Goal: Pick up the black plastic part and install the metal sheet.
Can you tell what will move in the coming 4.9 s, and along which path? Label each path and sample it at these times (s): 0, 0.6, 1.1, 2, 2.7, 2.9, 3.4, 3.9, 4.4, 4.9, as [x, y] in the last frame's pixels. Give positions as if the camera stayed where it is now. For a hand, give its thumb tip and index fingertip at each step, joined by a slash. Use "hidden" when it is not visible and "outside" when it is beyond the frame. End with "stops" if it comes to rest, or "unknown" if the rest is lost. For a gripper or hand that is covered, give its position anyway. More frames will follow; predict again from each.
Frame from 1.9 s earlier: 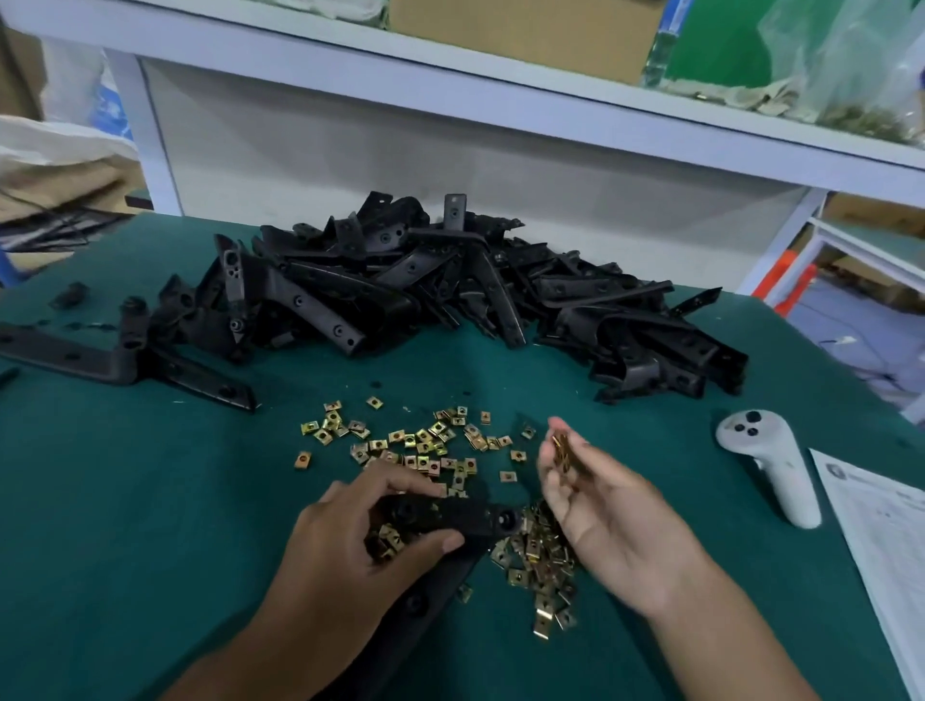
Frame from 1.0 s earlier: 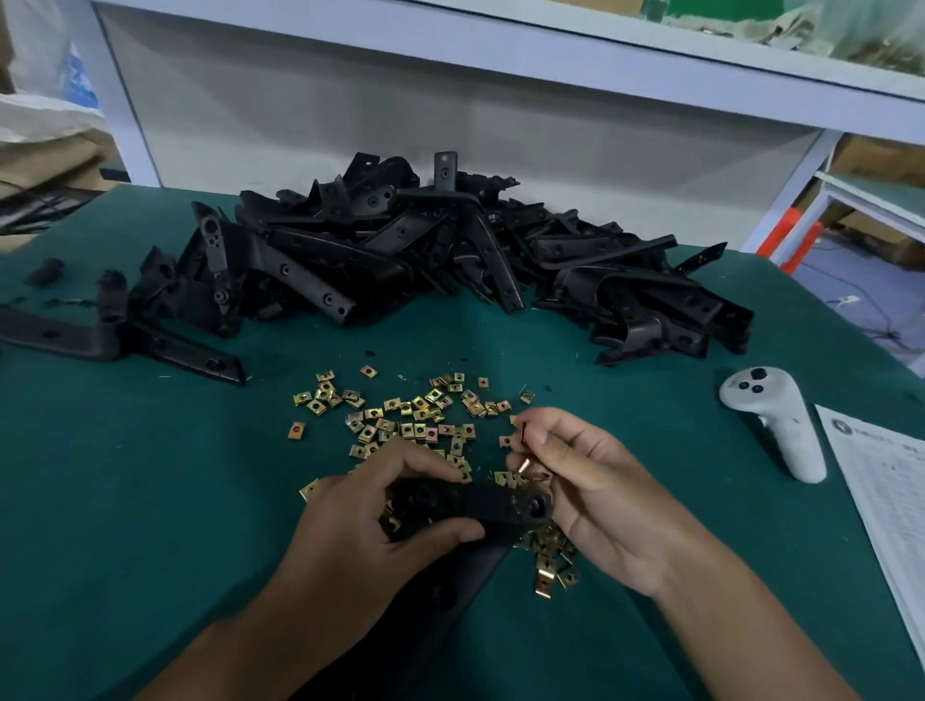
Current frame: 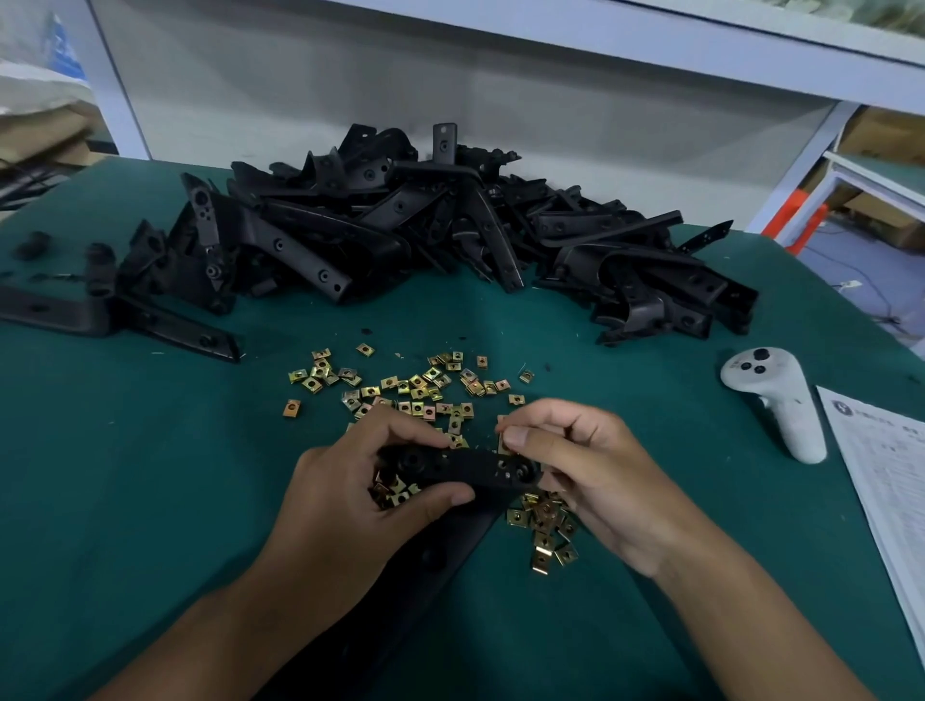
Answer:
black plastic bracket: [438, 538] [432, 536] [427, 531] [443, 542] [456, 548] [455, 551] [464, 558] [457, 558] [454, 557] [450, 548]
small brass metal clip: [503, 439] [500, 448] [492, 461] [505, 471] [520, 479] [521, 481] [538, 497] [538, 510] [535, 506] [527, 487]
small brass metal clip: hidden hidden hidden [530, 433] [507, 432] [505, 429] [494, 445] [487, 464] [483, 463] [472, 471]
left hand: [470, 498]/[446, 444] [473, 493]/[443, 441] [467, 484]/[433, 431] [473, 506]/[449, 449] [488, 495]/[471, 444] [472, 503]/[467, 442] [478, 509]/[463, 459] [484, 510]/[465, 457] [486, 500]/[460, 453] [481, 492]/[449, 450]
right hand: [494, 437]/[489, 433] [504, 435]/[493, 437] [504, 431]/[485, 444] [525, 425]/[497, 400] [511, 432]/[479, 407] [510, 431]/[490, 413] [504, 437]/[482, 423] [492, 459]/[473, 450] [491, 449]/[472, 443] [500, 428]/[463, 440]

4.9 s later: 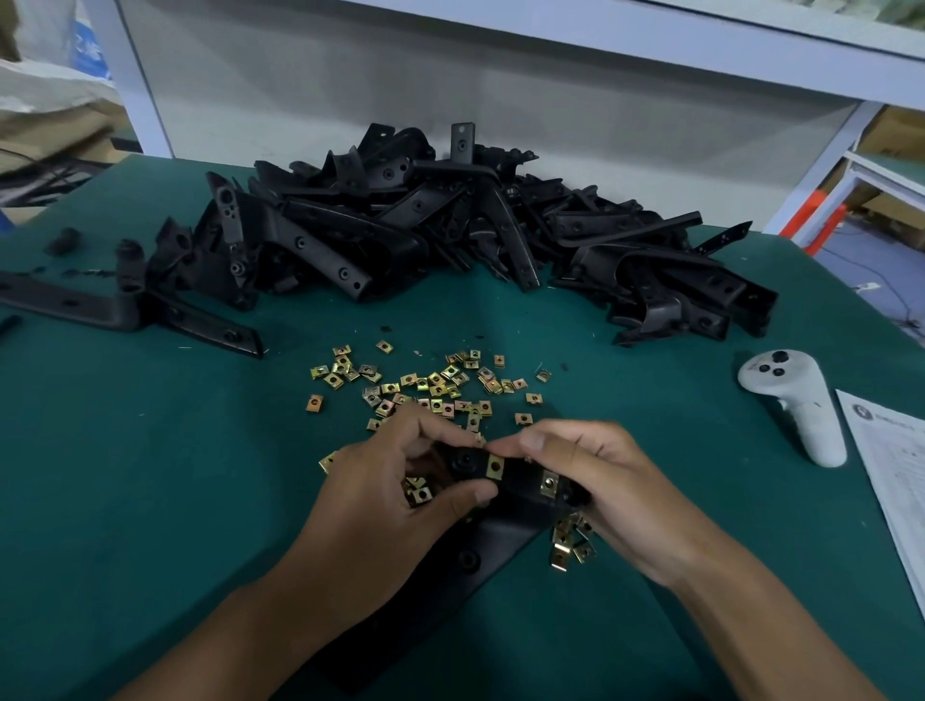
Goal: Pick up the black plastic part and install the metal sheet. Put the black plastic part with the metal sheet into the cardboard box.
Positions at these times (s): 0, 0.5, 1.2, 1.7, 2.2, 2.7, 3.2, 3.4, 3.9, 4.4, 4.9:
black plastic bracket: [474, 542] [474, 509] hidden hidden hidden hidden hidden hidden hidden hidden hidden
black plastic bracket: [655, 314] [655, 314] [655, 314] [655, 314] [655, 314] [655, 304] [528, 334] [488, 481] [454, 459] [465, 499] [462, 523]
small brass metal clip: [549, 484] [533, 421] hidden hidden hidden hidden hidden hidden hidden hidden hidden
small brass metal clip: [494, 467] [474, 420] hidden hidden hidden hidden hidden hidden hidden hidden hidden
left hand: [504, 487]/[473, 446] [472, 453]/[444, 419] unknown
right hand: [523, 425]/[485, 437] [516, 457]/[511, 417] unknown

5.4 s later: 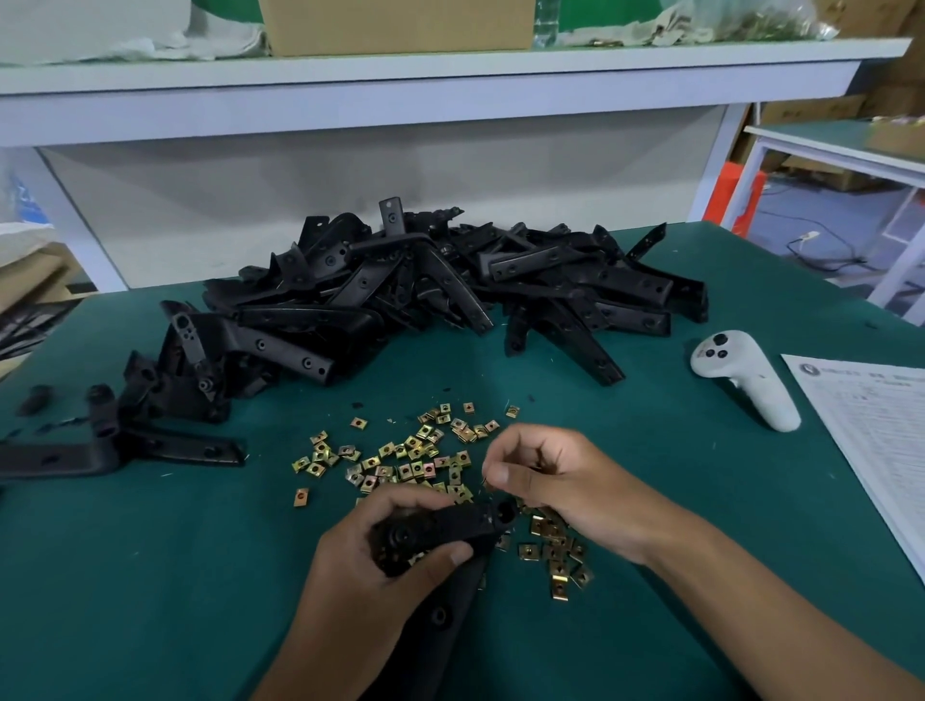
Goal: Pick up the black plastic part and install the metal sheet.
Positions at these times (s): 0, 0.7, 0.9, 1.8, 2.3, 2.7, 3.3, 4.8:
black plastic bracket: [445, 595] [443, 599] [441, 595] [428, 603] [427, 595] [426, 595] [430, 591] [438, 603]
small brass metal clip: [488, 484] [486, 508] [495, 481] [480, 492] [477, 489] [476, 508] [475, 502] [492, 520]
left hand: [468, 559]/[449, 508] [468, 557]/[454, 514] [462, 553]/[450, 512] [462, 544]/[448, 502] [456, 533]/[439, 493] [450, 535]/[437, 495] [450, 535]/[435, 493] [467, 541]/[448, 507]
right hand: [484, 466]/[486, 474] [478, 487]/[479, 492] [490, 465]/[492, 469] [476, 482]/[475, 490] [486, 477]/[470, 479] [480, 496]/[469, 497] [507, 476]/[477, 431] [496, 447]/[486, 463]

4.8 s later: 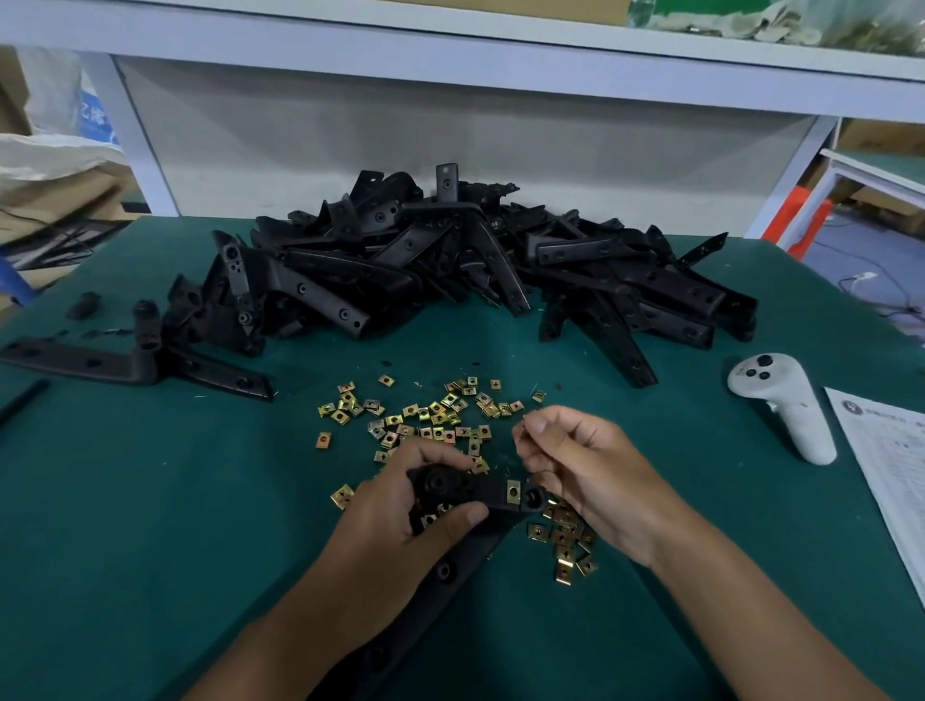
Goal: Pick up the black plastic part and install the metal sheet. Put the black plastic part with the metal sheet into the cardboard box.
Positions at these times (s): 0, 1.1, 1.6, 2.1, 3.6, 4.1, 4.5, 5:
black plastic bracket: [451, 561] [471, 567] [466, 566] [460, 558] hidden hidden hidden hidden
black plastic bracket: [608, 332] [608, 332] [608, 332] [608, 332] [608, 332] [608, 332] [597, 308] [433, 489]
small brass metal clip: [513, 493] [537, 507] [535, 506] hidden hidden hidden hidden hidden
small brass metal clip: [523, 421] [485, 470] [481, 468] [476, 478] hidden hidden hidden hidden
left hand: [486, 508]/[472, 472] [493, 522]/[461, 481] [490, 518]/[461, 471] [478, 514]/[477, 459] outside unknown
right hand: [526, 424]/[513, 438] [486, 466]/[488, 463] [488, 462]/[487, 474] [485, 463]/[480, 472] outside [610, 356]/[623, 350] [621, 333]/[616, 322] [514, 490]/[502, 452]

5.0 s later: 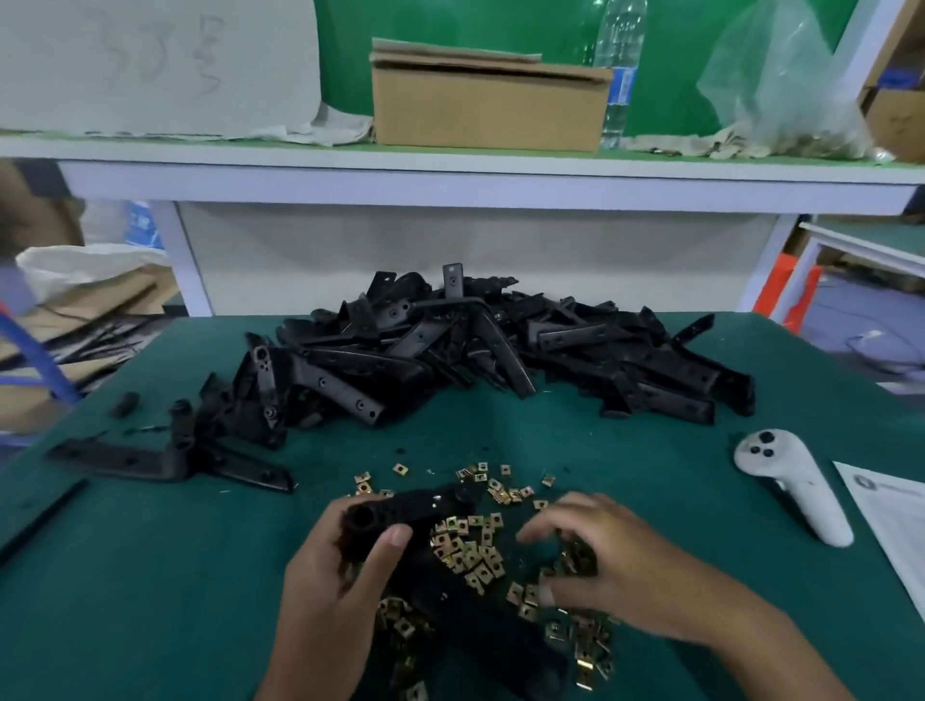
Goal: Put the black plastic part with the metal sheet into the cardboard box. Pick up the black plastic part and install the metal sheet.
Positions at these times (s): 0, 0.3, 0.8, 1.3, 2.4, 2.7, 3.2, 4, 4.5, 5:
black plastic bracket: [448, 585] [458, 625] [461, 631] [463, 636] [447, 658] [448, 660] [451, 663] [457, 665] [458, 654] [463, 656]
small brass metal clip: hidden [553, 567] [537, 528] [515, 523] [510, 528] [500, 542] [492, 564] [487, 570] stops
left hand: [405, 534]/[407, 515] [472, 579]/[457, 538] [469, 599]/[463, 548] [474, 602]/[463, 554] [487, 615]/[452, 556] [490, 614]/[455, 560] [487, 616]/[454, 560] [493, 603]/[451, 559] [478, 598]/[446, 551] [484, 608]/[445, 554]
right hand: [527, 583]/[514, 542] [537, 579]/[543, 567] [532, 538]/[540, 516] [521, 524]/[507, 514] [511, 521]/[498, 518] [506, 538]/[486, 533] [495, 561]/[489, 558] [497, 537]/[490, 566] [560, 554]/[537, 474] [546, 496]/[513, 482]

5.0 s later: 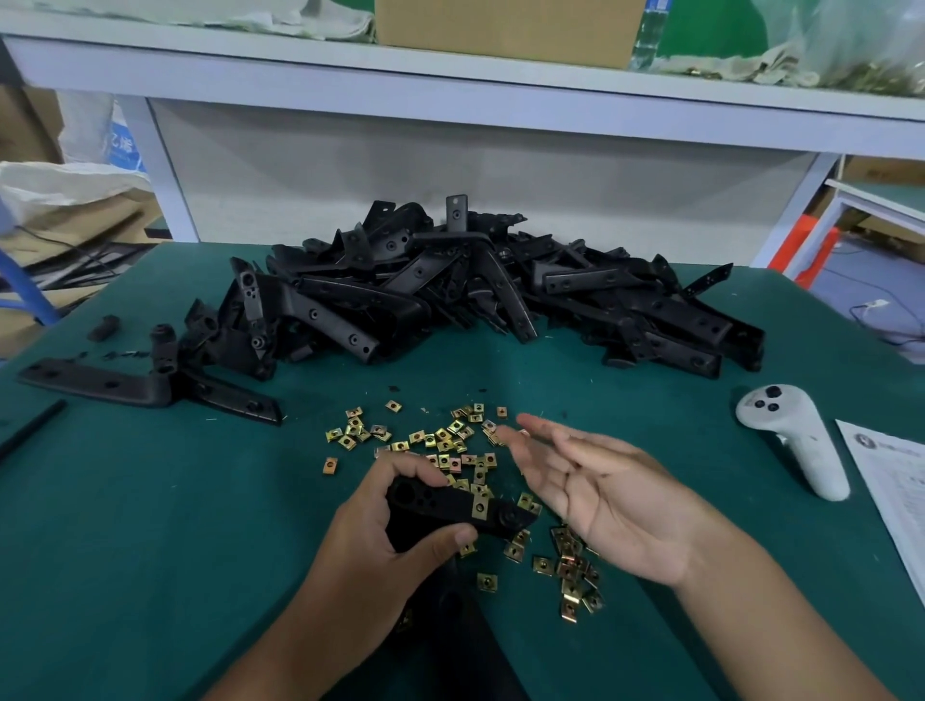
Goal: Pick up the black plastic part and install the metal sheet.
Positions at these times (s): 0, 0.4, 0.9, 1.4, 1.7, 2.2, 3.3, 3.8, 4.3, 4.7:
black plastic bracket: [451, 587] [457, 590] [486, 592] [485, 597] [486, 600] [479, 604] [554, 638] outside hidden hidden
small brass metal clip: [480, 507] [488, 509] [537, 536] [540, 538] [542, 542] [542, 557] [578, 519] outside hidden hidden
small brass metal clip: [542, 459] [536, 450] [512, 464] [492, 492] [490, 497] [494, 508] [516, 508] outside hidden hidden
left hand: [476, 542]/[437, 488] [471, 537]/[443, 484] [478, 533]/[478, 493] [476, 537]/[468, 496] [476, 537]/[469, 498] [477, 539]/[474, 505] [508, 526]/[493, 479] outside unknown
right hand: [545, 437]/[511, 422] [535, 459]/[502, 442] [516, 466]/[497, 446] [498, 485]/[491, 478] [496, 486]/[488, 485] [495, 495]/[491, 497] [599, 565]/[595, 521] outside unknown

